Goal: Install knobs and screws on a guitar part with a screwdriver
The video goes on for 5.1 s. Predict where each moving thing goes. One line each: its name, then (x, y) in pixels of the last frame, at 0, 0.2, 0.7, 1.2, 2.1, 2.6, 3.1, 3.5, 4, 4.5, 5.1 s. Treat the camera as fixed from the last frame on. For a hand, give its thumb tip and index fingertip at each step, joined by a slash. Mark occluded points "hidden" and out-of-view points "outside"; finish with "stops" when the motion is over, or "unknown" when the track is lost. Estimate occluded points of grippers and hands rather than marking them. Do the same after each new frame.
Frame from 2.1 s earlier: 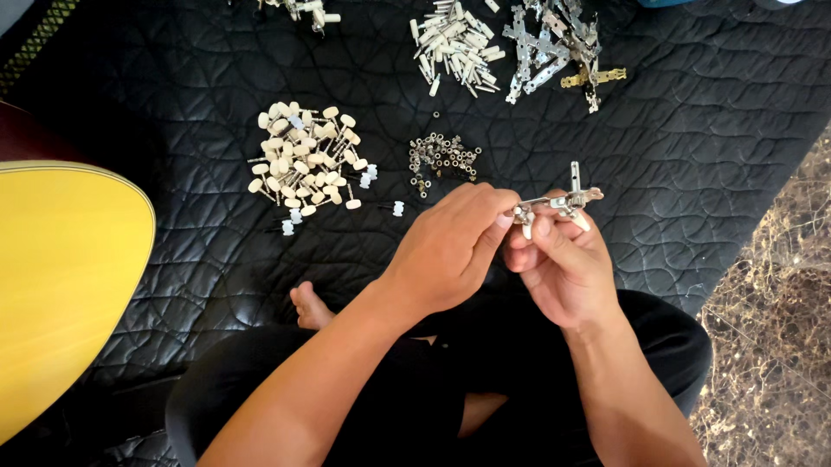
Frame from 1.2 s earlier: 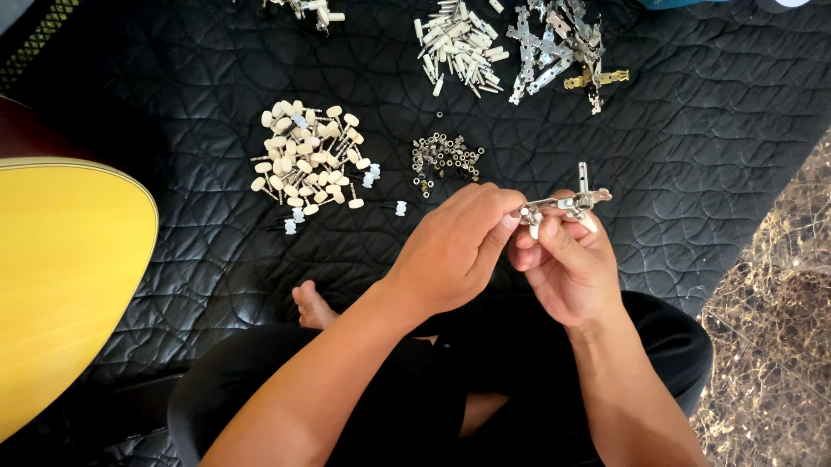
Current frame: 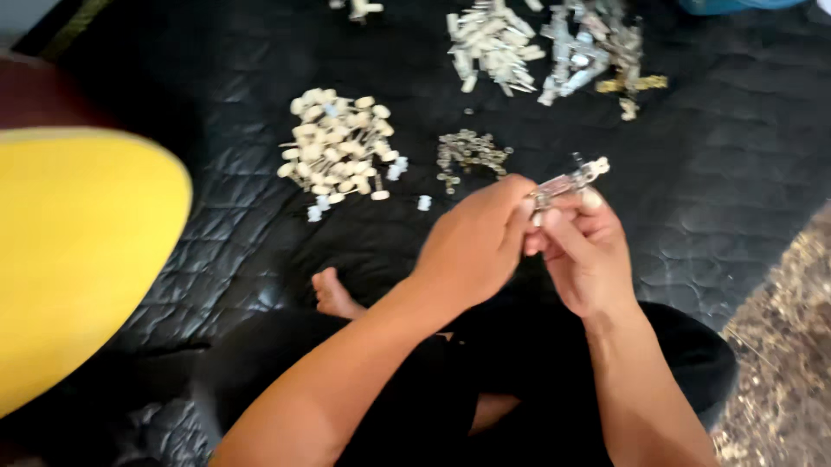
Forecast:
metal guitar tuner plate: (561, 185) (508, 148) (480, 107) (498, 105) (580, 197) (569, 199) (490, 117) (440, 79) (412, 70) (393, 53) (421, 71)
cream tuning knob with metal shaft: (538, 217) (518, 203) (379, 213) stops
cream tuning knob with metal shaft: hidden hidden hidden hidden (564, 218) (544, 221) (490, 152) (448, 127) (424, 117) (415, 100) (425, 112)
left hand: (528, 205)/(535, 203) (484, 171)/(494, 173) (462, 150)/(483, 132) (477, 150)/(496, 135) (538, 200)/(559, 200) (528, 205)/(543, 207) (465, 143)/(481, 141) (424, 101)/(440, 117) (402, 95)/(417, 112) (390, 84)/(409, 99) (406, 88)/(425, 111)
right hand: (547, 217)/(550, 209) (523, 207)/(528, 199) (365, 194)/(367, 185) (447, 178)/(454, 168) (573, 213)/(580, 207) (548, 216)/(554, 216) (526, 186)/(527, 170) (460, 194)/(457, 175) (451, 201)/(452, 181) (445, 176)/(446, 162) (514, 92)/(519, 89)

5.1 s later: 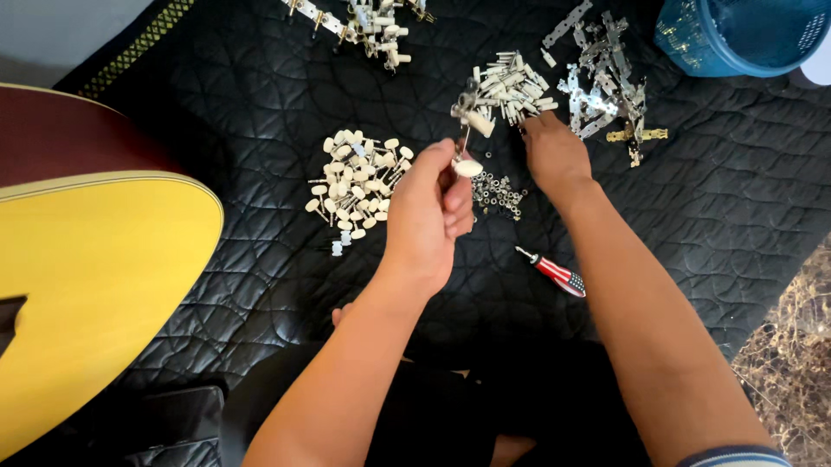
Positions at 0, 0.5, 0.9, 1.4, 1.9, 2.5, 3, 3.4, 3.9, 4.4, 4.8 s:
metal guitar tuner plate: (465, 130) (498, 163) (472, 155) (567, 188) (599, 248) (585, 244) (534, 248) (506, 267) stops
American flag screwdriver: (554, 272) (554, 272) (554, 272) (554, 272) hidden hidden (558, 268) (623, 266) (586, 244) stops
cream tuning knob with metal shaft: (466, 166) (498, 196) (476, 186) (563, 227) (598, 283) (577, 279) (523, 267) (495, 283) stops
left hand: (449, 144)/(467, 165) (484, 169)/(497, 190) (456, 164)/(474, 181) (537, 204)/(548, 203) (586, 258)/(595, 245) (564, 250)/(587, 247) (526, 255)/(532, 250) (499, 267)/(500, 265) stops
right hand: (526, 139)/(531, 137) (584, 177)/(583, 168) (548, 175)/(541, 160) (602, 207)/(605, 194) (594, 252)/(596, 247) (576, 251)/(587, 248) (546, 284)/(556, 261) (547, 227)/(550, 209) (517, 222)/(520, 215) (547, 267)/(541, 259) (524, 269)/(517, 260)

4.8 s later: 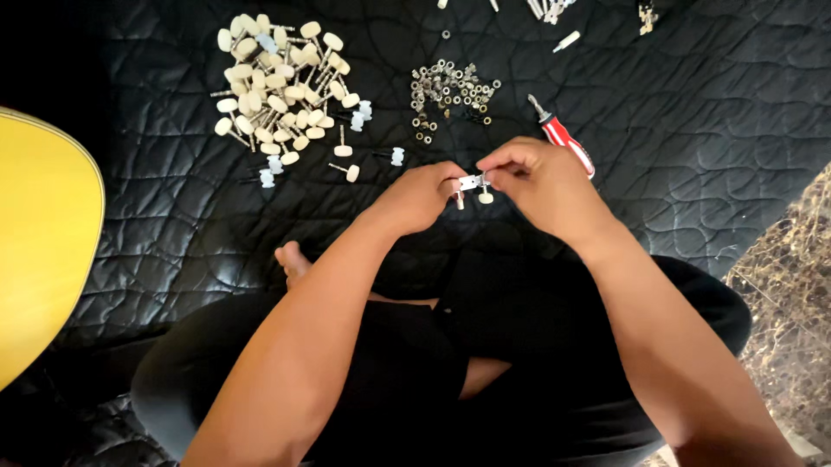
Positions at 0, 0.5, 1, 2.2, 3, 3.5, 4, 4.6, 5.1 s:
left hand: (458, 184)/(466, 179) (455, 184)/(461, 182) (453, 187)/(460, 187) (450, 187)/(453, 184) (444, 190)/(453, 195) (444, 191)/(453, 194) (441, 182)/(448, 196) stops
right hand: (490, 181)/(482, 170) (469, 190)/(469, 188) (469, 184)/(465, 179) (469, 190)/(471, 188) (465, 190)/(466, 182) (464, 190)/(467, 184) (485, 135)/(481, 122) (479, 134)/(472, 114) (489, 130)/(485, 128)

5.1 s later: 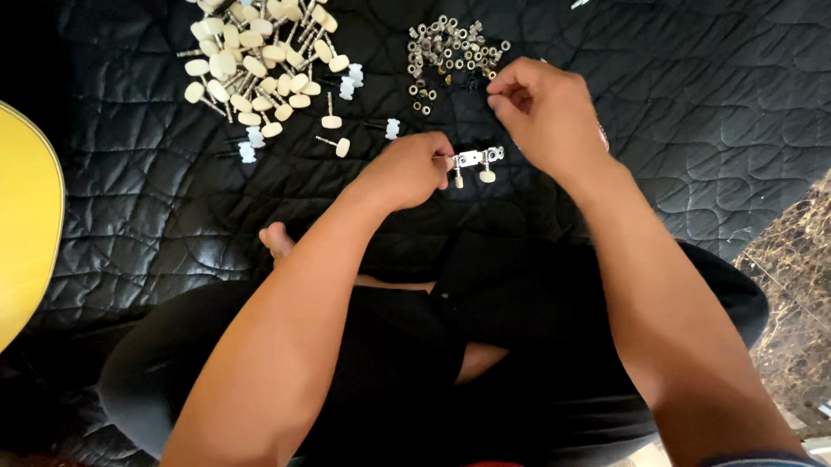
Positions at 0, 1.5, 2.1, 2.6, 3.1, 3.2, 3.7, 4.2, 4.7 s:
metal guitar tuner plate: (473, 158) (456, 164) stops
right hand: (496, 100)/(492, 96) (469, 166)/(467, 166) (467, 164)/(461, 162) (465, 167)/(463, 163) (474, 164)/(465, 159) (473, 166)/(465, 159) (479, 157)/(468, 152) (475, 157)/(466, 159) (470, 159)/(464, 161)

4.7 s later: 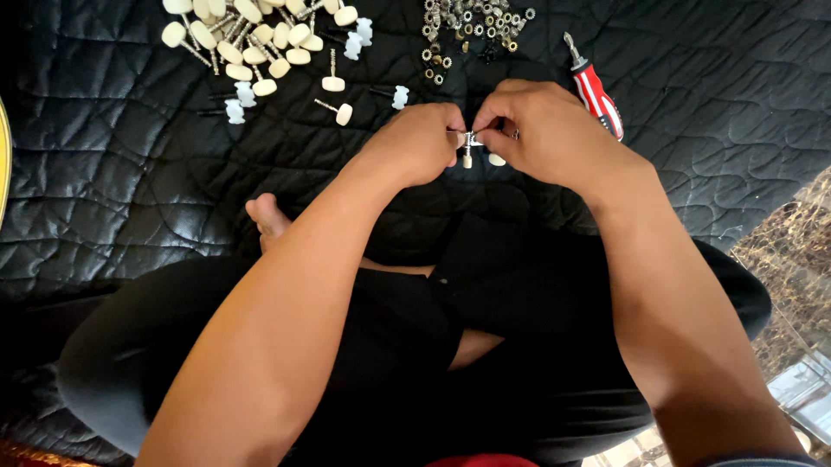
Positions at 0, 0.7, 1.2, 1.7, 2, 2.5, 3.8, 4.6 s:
right hand: (487, 134)/(480, 136) (476, 142)/(472, 137) (497, 133)/(480, 118) (492, 134)/(483, 133) (494, 116)/(494, 119) (498, 123)/(484, 117) (485, 133)/(473, 139) (476, 141)/(475, 137)

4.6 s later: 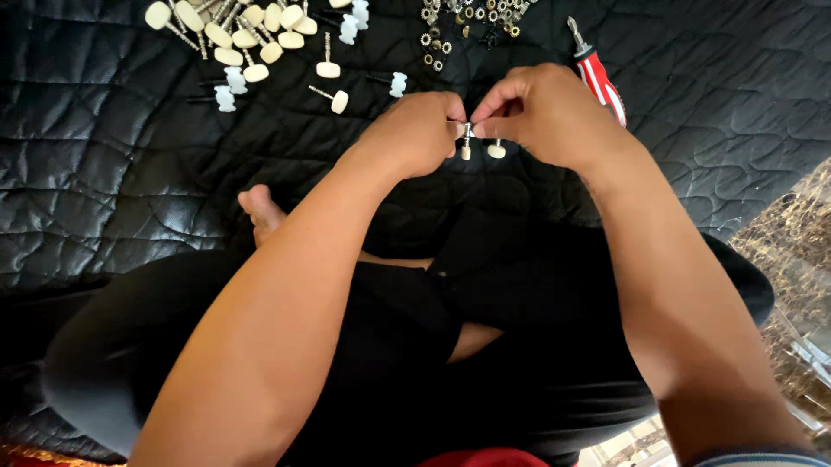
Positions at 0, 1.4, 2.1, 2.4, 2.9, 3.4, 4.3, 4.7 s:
American flag screwdriver: (597, 78) (597, 78) (597, 78) (597, 81) (539, 184) (516, 180) (492, 175) (474, 163)
right hand: (476, 131)/(475, 126) (479, 126)/(476, 124) (486, 119)/(478, 120) (581, 124)/(611, 88) (556, 201)/(566, 160) (537, 189)/(534, 161) (528, 187)/(524, 151) (524, 190)/(537, 142)

